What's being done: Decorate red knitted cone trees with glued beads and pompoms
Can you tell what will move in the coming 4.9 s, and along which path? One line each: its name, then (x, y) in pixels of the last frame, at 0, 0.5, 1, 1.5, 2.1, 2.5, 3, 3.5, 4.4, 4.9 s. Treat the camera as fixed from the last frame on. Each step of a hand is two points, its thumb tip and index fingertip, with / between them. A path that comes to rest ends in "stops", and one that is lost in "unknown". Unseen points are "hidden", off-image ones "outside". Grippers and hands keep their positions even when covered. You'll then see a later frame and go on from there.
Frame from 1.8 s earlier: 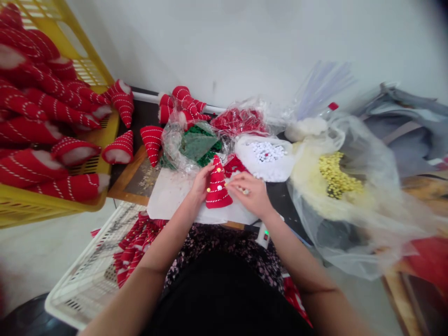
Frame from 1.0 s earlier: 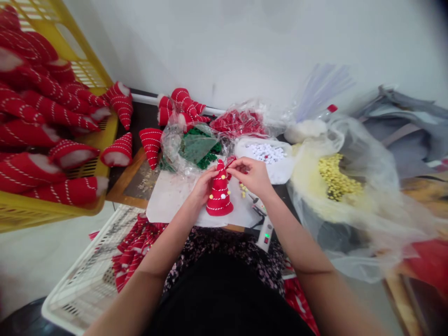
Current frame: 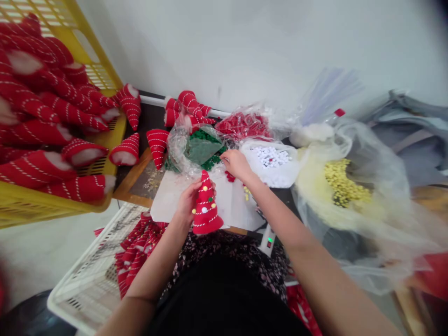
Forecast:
red knitted cone tree with pompoms: (206, 208) (211, 211) (212, 212) (214, 214) (216, 214) (216, 213) (209, 216) (208, 218) hidden hidden
white hot glue gun: (269, 234) (269, 234) (269, 234) (269, 234) (269, 234) (269, 234) (269, 234) (269, 234) (269, 234) (277, 229)
left hand: (205, 184)/(209, 183) (214, 188)/(212, 187) (215, 188)/(214, 187) (215, 189)/(215, 186) (215, 188)/(213, 186) (213, 188)/(214, 187) (205, 191)/(206, 189) (204, 192)/(204, 192) (128, 225)/(126, 227) (139, 143)/(128, 140)
right hand: (225, 161)/(220, 162) (220, 170)/(221, 173) (220, 182)/(217, 185) (220, 186)/(217, 191) (222, 196)/(218, 199) (224, 205)/(221, 207) (211, 210)/(207, 214) (210, 210)/(204, 214) (269, 218)/(275, 221) (266, 231)/(277, 230)

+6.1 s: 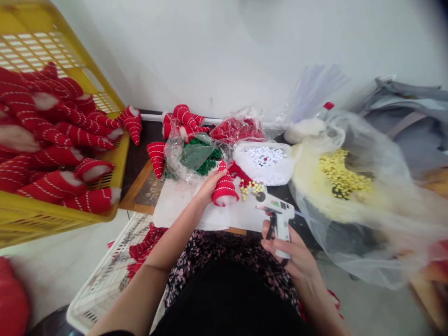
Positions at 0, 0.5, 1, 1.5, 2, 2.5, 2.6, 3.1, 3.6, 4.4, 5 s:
red knitted cone tree with white stitching: (225, 188) (232, 186) stops
white hot glue gun: (279, 216) (270, 202) (265, 194) (268, 197) (263, 213) (263, 212) (262, 212) (268, 208) (260, 205) (267, 203) (265, 209)
left hand: (228, 170)/(228, 174) (237, 175)/(231, 172) (248, 199)/(223, 162) (235, 170)/(234, 170) (232, 169)/(231, 170) (233, 170)/(231, 170) (233, 169)/(231, 170) (232, 168)/(232, 169) (234, 169)/(235, 167) stops
right hand: (272, 240)/(268, 221) (258, 208)/(252, 206) (253, 196)/(249, 192) (256, 199)/(248, 199) (256, 218)/(255, 227) (256, 216)/(257, 228) (256, 217)/(257, 229) (261, 215)/(257, 217) (255, 211)/(256, 221) (263, 206)/(257, 220) (259, 215)/(257, 214)

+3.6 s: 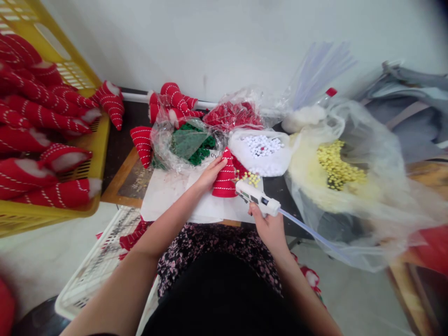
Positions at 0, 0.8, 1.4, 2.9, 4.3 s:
right hand: (251, 204)/(251, 214) (259, 199)/(252, 213) (255, 208)/(252, 207) (245, 199)/(246, 206) (255, 198)/(256, 202)

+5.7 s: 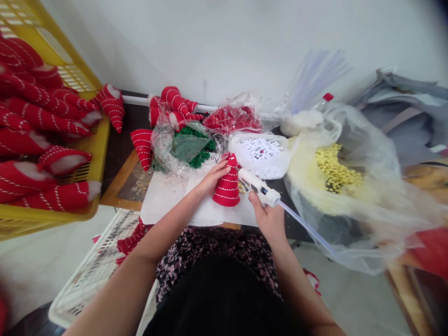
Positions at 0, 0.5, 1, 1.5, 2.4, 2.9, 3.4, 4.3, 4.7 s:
red knitted cone tree with white stitching: (227, 184) (227, 184) (220, 176) (221, 178) (221, 178) (222, 179) (224, 180) stops
white hot glue gun: (260, 189) (260, 188) (269, 208) (272, 199) stops
left hand: (231, 168)/(234, 163) (231, 168)/(234, 163) (221, 159)/(223, 157) (222, 161)/(223, 158) (221, 159)/(226, 158) (222, 161)/(226, 159) (228, 164)/(228, 159) stops
right hand: (249, 194)/(250, 192) (249, 193)/(251, 191) (265, 210)/(275, 225) (246, 190)/(241, 190) (235, 178)/(229, 179) (234, 179)/(231, 181) (230, 183)/(227, 187) (228, 179)/(221, 181) (235, 170)/(229, 162)

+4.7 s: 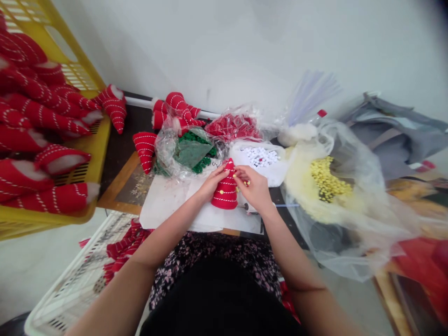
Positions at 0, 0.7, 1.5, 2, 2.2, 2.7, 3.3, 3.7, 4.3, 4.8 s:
right hand: (237, 177)/(232, 169) (249, 170)/(246, 164) (241, 175)/(237, 173) (230, 182)/(221, 179) (232, 182)/(223, 176) (233, 182)/(221, 180) (249, 168)/(243, 164) (255, 166)/(258, 160) (274, 168)/(274, 161) (231, 197)/(223, 193)

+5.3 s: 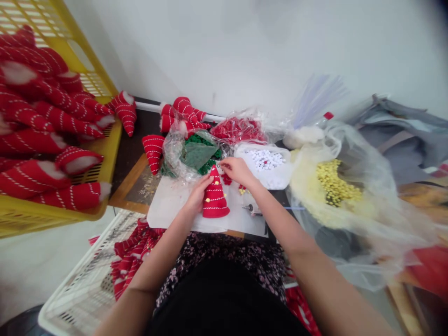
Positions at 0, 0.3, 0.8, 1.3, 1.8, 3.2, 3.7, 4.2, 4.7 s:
right hand: (224, 167)/(218, 166) (212, 167)/(207, 169) (217, 162)/(218, 159) (218, 187)/(219, 182) (220, 186)/(223, 183) (215, 180)/(211, 185) (228, 180)/(224, 181) (255, 157)/(251, 154) (269, 164)/(267, 164)

